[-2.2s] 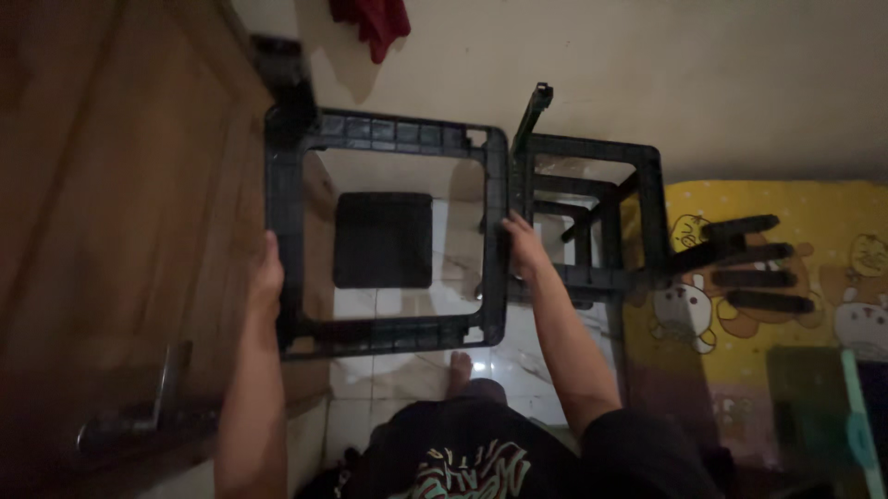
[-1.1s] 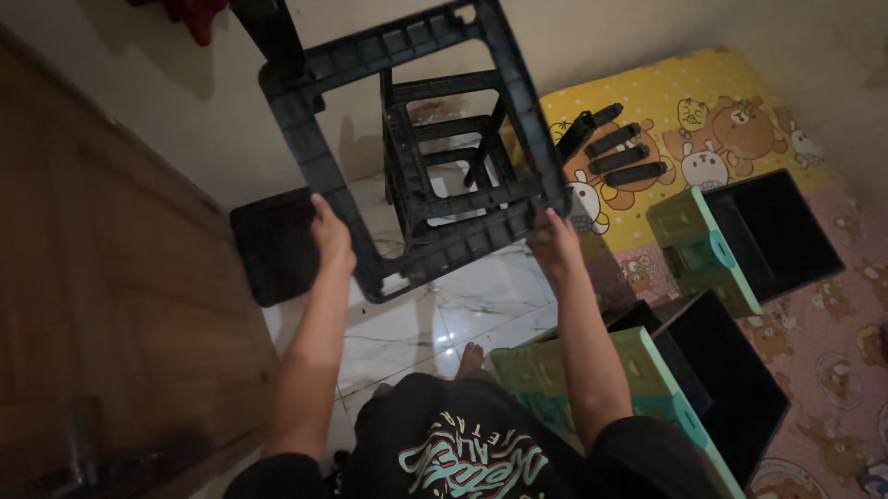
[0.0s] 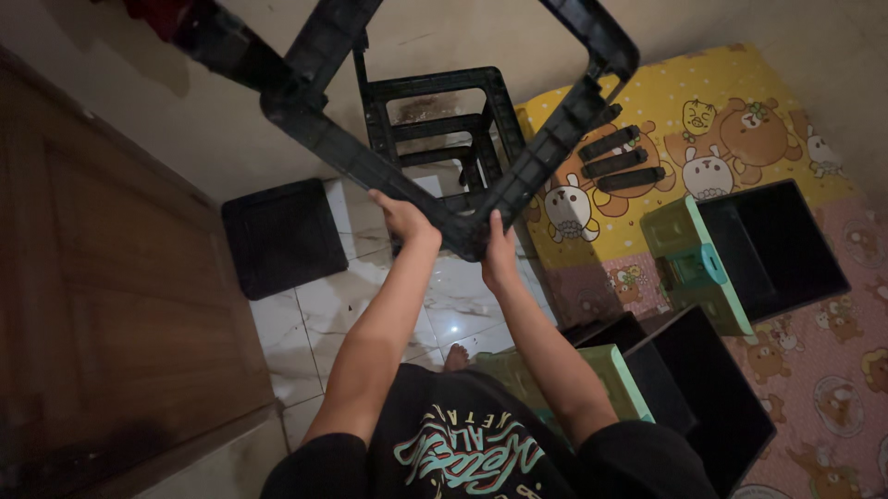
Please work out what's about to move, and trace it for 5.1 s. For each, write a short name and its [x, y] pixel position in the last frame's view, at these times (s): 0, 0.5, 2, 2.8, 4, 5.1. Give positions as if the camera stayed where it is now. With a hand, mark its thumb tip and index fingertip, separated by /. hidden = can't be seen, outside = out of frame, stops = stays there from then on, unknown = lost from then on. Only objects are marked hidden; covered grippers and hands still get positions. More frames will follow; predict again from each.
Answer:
black plastic square frame with one post: [451, 80] [466, 50] [476, 99] [415, 131] [293, 233] [258, 263]
left hand: [371, 190]/[395, 184] [351, 160]/[399, 173] [354, 157]/[345, 131] [266, 208]/[292, 189] [200, 314]/[201, 317] [190, 320]/[174, 310]
right hand: [498, 212]/[489, 205] [561, 163]/[551, 165] [634, 111]/[613, 109] [542, 182]/[540, 175] [392, 270]/[390, 254] [331, 253]/[327, 247]

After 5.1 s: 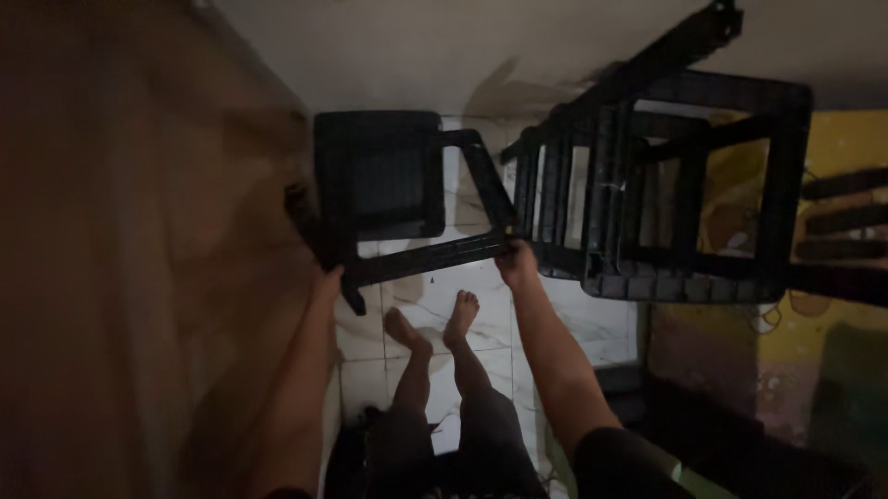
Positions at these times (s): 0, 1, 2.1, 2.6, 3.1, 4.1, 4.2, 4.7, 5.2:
black plastic square frame with one post: [412, 202] [401, 196] [407, 199] [452, 213] stops
left hand: [344, 261]/[327, 240] [340, 237]/[326, 238] [351, 255]/[327, 270] [409, 268]/[393, 258] [436, 282]/[436, 280] [689, 460]/[687, 416] [716, 485]/[712, 437] outside outside
right hand: [509, 237]/[505, 226] [483, 229]/[481, 223] [470, 258]/[467, 258] [477, 285]/[470, 281] [503, 307]/[494, 302] [716, 469]/[692, 417] outside/[733, 446] outside outside

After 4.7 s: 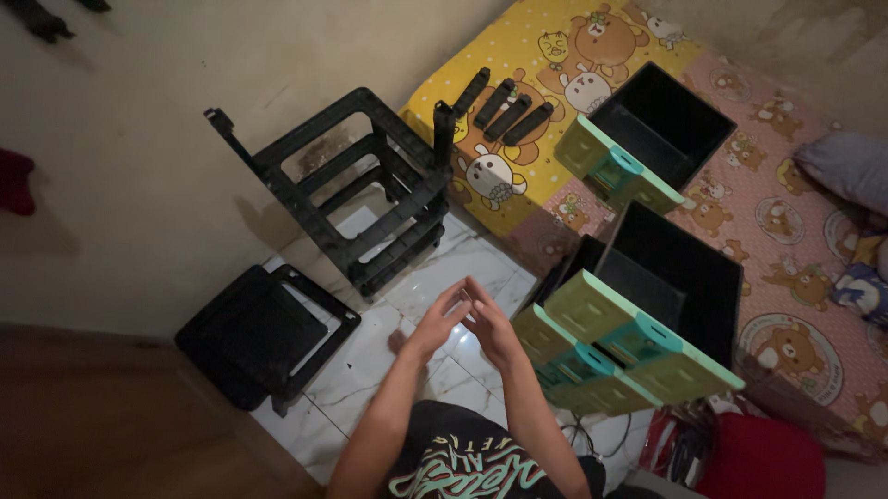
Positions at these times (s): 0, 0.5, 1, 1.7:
left hand: [468, 305]/[464, 281] [528, 221]/[524, 210] [560, 174]/[558, 171] [546, 148]/[542, 148]
right hand: [478, 302]/[469, 279] [534, 218]/[528, 207] [566, 172]/[561, 169] [540, 145]/[531, 152]

